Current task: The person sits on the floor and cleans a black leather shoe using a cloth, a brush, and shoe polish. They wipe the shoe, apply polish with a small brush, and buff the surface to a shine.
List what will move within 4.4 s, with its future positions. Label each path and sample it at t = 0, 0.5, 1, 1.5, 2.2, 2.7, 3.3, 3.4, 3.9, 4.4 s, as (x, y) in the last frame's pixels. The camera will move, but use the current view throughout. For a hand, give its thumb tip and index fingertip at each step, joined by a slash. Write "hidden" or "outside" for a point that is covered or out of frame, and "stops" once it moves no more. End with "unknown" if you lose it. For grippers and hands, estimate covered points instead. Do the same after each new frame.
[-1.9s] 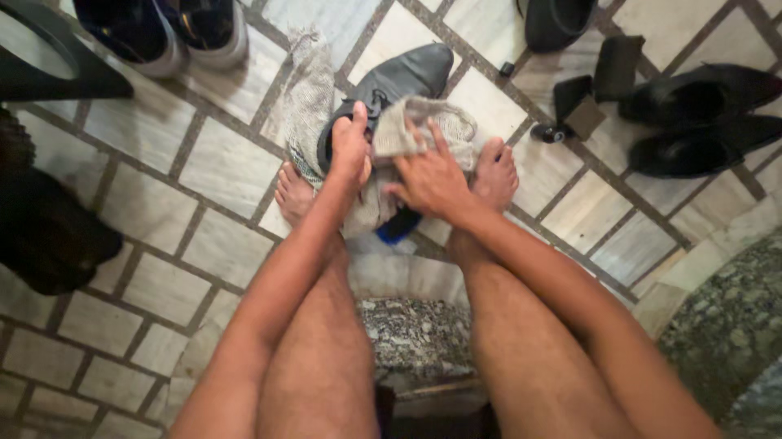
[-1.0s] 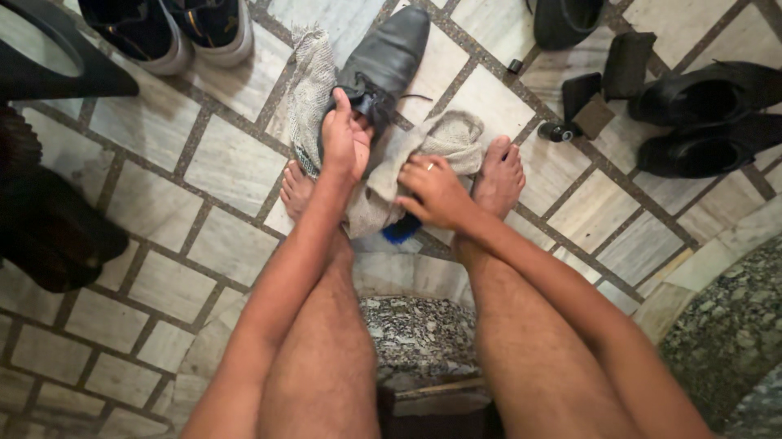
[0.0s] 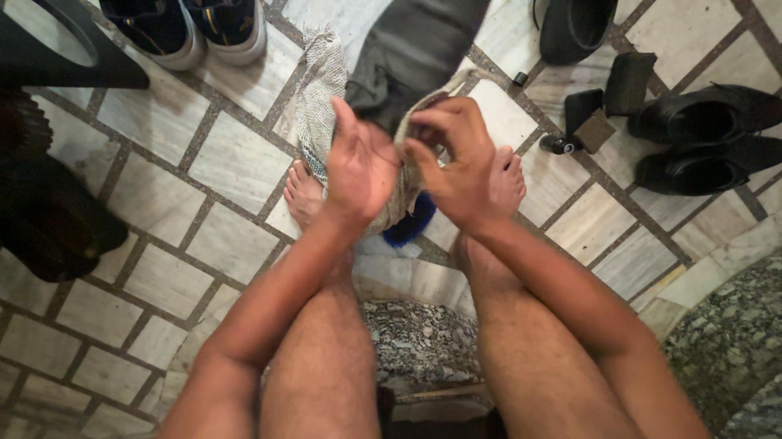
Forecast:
black leather lace-up shoe: (409, 59) (399, 61) (396, 94) (382, 100) (384, 107) (407, 94) (404, 93) (391, 86) (366, 88) (380, 97)
beige woven cloth: (413, 146) (427, 150) (417, 130) (402, 107) (421, 104) (412, 180) (442, 144) (445, 136) (436, 146) (407, 145)
left hand: (337, 107)/(360, 133) (316, 120)/(335, 156) (347, 159)/(406, 135) (334, 163)/(404, 134) (327, 168)/(384, 133) (370, 148)/(387, 133) (389, 160)/(393, 135) (386, 158)/(388, 139) (369, 148)/(375, 128) (385, 161)/(395, 169)
right hand: (407, 140)/(416, 120) (472, 119)/(473, 113) (416, 135)/(430, 121) (378, 182)/(382, 103) (392, 166)/(418, 99) (434, 159)/(446, 126) (502, 125)/(493, 103) (515, 126)/(501, 115) (481, 163)/(473, 144) (411, 159)/(398, 137)

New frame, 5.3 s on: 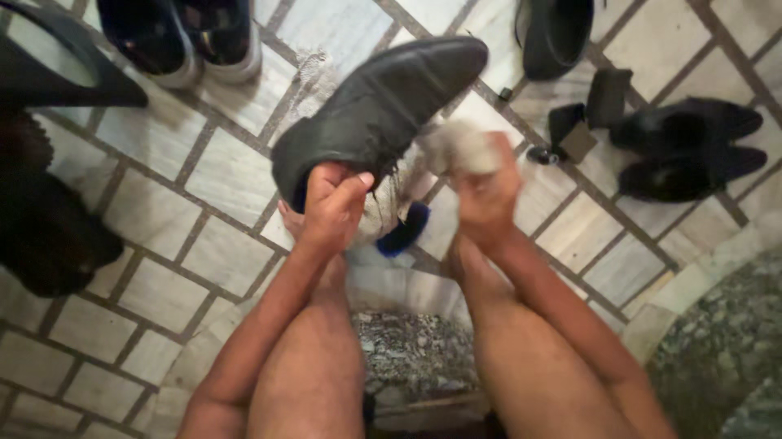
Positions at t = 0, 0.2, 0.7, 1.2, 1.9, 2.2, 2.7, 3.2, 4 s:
black leather lace-up shoe: (374, 112) (398, 123) (370, 125) (386, 141) (367, 137) (370, 149) (372, 152) (363, 142) (345, 170)
beige woven cloth: (434, 156) (469, 127) (399, 172) (390, 189) (393, 147) (407, 111) (430, 82) (383, 144) (421, 164)
left hand: (365, 179)/(370, 138) (375, 180)/(382, 153) (363, 176)/(364, 152) (366, 195)/(377, 161) (339, 162)/(379, 142) (338, 164)/(385, 149) (320, 172)/(377, 143) (302, 156)/(367, 126) (358, 208)/(364, 192)
right hand: (456, 161)/(465, 143) (463, 135)/(466, 119) (413, 199)/(403, 181) (401, 226)/(389, 208) (413, 182)/(383, 154) (412, 173)/(401, 129) (435, 145)/(426, 99) (413, 171)/(398, 134) (453, 137)/(451, 83)

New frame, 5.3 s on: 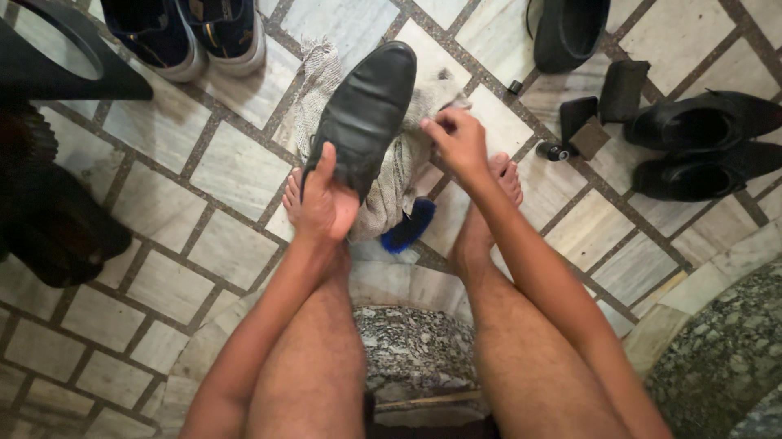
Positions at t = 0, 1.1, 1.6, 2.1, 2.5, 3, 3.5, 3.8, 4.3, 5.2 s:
black leather lace-up shoe: (362, 122) (360, 135) (354, 173) (298, 212) (300, 215) (342, 151) (331, 96) (308, 90) (336, 83) (350, 26)
black leather lace-up shoe: (569, 33) (569, 33) (569, 33) (569, 33) (569, 33) (569, 33) (569, 33) (569, 33) (569, 33) (531, 32)
beige woven cloth: (409, 146) (383, 135) (456, 103) (356, 160) (349, 170) (413, 157) (389, 87) (397, 154) (413, 150) (410, 165)
left hand: (327, 147)/(344, 126) (332, 159)/(370, 144) (403, 201)/(394, 165) (391, 205)/(370, 171) (364, 193)/(335, 165) (378, 195)/(369, 155) (283, 125)/(321, 99) (260, 121)/(290, 89) (292, 114)/(316, 86) (359, 78)/(354, 61)
right hand: (423, 122)/(433, 126) (407, 137)/(404, 128) (450, 82)/(450, 76) (358, 218)/(341, 208) (344, 231)/(329, 225) (439, 128)/(438, 120) (377, 136)/(376, 130) (372, 233)/(357, 224) (464, 153)/(458, 147) (535, 48)/(545, 32)

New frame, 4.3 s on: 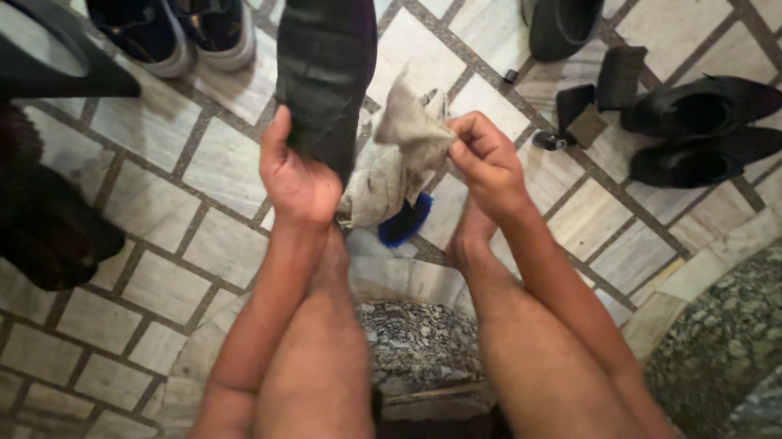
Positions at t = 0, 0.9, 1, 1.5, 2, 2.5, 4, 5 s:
black leather lace-up shoe: (323, 79) (344, 17) (333, 41) stops
black leather lace-up shoe: (565, 27) (520, 23) (493, 24) (380, 88) (388, 83) (400, 87) (420, 98) (418, 123)
beige woven cloth: (403, 146) (402, 161) (404, 165) (409, 157) (417, 160) (421, 148) (408, 154) (453, 64)
left hand: (280, 112)/(303, 83) (347, 75)/(341, 57) (355, 114)/(358, 100) (344, 190)/(342, 184) (379, 135)/(383, 122) (361, 101)/(400, 93) (372, 104)/(414, 117) (375, 132)/(427, 136)
right hand: (455, 148)/(449, 142) (524, 40)/(533, 24) (489, 46)/(497, 28) (388, 199)/(379, 180) (460, 190)/(457, 189) (435, 166)/(453, 171) (447, 153)/(440, 139) (420, 162)/(448, 77)

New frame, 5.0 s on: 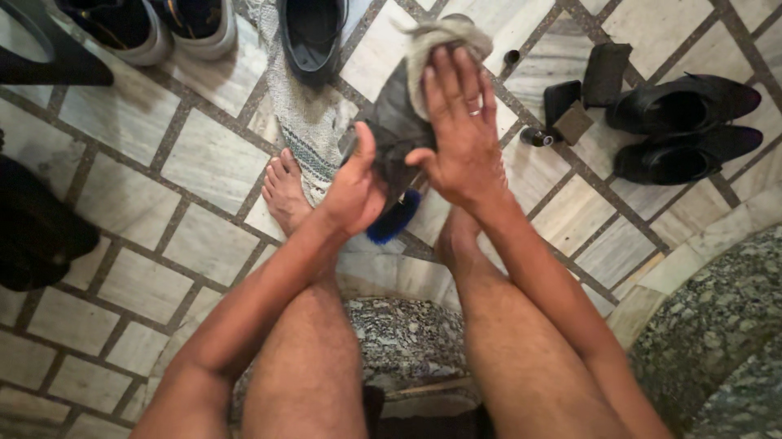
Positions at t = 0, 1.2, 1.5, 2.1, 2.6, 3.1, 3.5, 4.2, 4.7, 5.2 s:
black leather lace-up shoe: (403, 116) (399, 108) (406, 117) (393, 121) (365, 152) (372, 128) (369, 101) (310, 78) (310, 78) (185, 73)
beige woven cloth: (437, 55) (423, 134) (402, 140) (369, 142) (466, 65) (344, 160) (411, 78) (387, 206) (400, 183) (402, 151)
left hand: (359, 125)/(412, 129) (336, 138)/(389, 128) (374, 172)/(373, 217) (372, 171)/(367, 216) (405, 183)/(396, 150) (393, 199)/(386, 182) (310, 116)/(360, 106) (225, 122)/(297, 83) (273, 139)/(313, 112) (149, 170)/(152, 106)
right hand: (406, 155)/(433, 69) (425, 148)/(441, 134) (428, 141)/(428, 134) (389, 160)/(388, 151) (453, 66)/(468, 47) (378, 174)/(369, 156) (427, 111)/(423, 105) (396, 291)/(390, 290) (362, 216)/(342, 182) (443, 214)/(430, 165)

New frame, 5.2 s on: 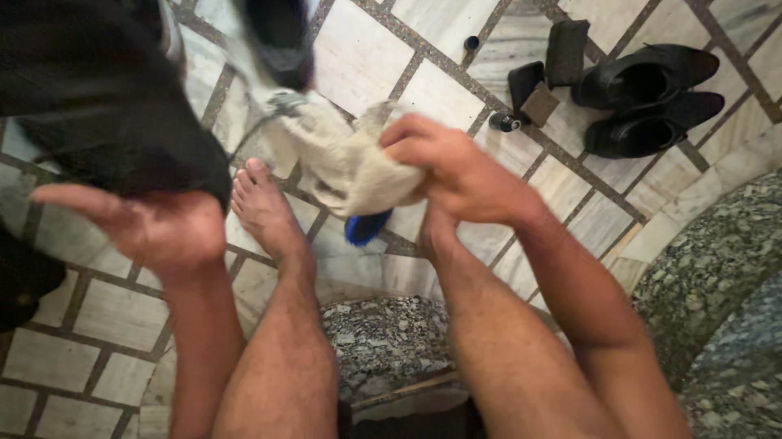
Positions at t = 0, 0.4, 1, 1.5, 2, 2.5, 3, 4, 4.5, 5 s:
black leather lace-up shoe: (104, 104) (107, 111) (201, 129) (113, 242) (95, 273) (199, 91) (281, 107) (286, 148) (275, 163) (292, 129)
beige woven cloth: (348, 159) (490, 74) hidden hidden hidden hidden hidden hidden hidden hidden
black shoe polish sponge with blue label: (567, 52) (567, 52) (567, 52) (536, 24) (544, 1) hidden (279, 47) (279, 50) (268, 215) (270, 159)
left hand: (82, 209)/(79, 141) (87, 207)/(110, 139) (137, 197)/(190, 142) (83, 220)/(147, 156) (128, 211)/(178, 159) (128, 187)/(166, 134) (203, 181)/(275, 133) (304, 211)/(260, 153) (341, 204)/(339, 174) (317, 182)/(310, 154)
right hand: (399, 218)/(379, 170) (512, 96)/(516, 42) (535, 62)/(588, 32) (556, 64)/(594, 25) (566, 49)/(605, 21) (590, 91)/(539, 57) (340, 95)/outside (346, 80)/(379, 16) (305, 247)/(272, 200) (315, 184)/(288, 137)

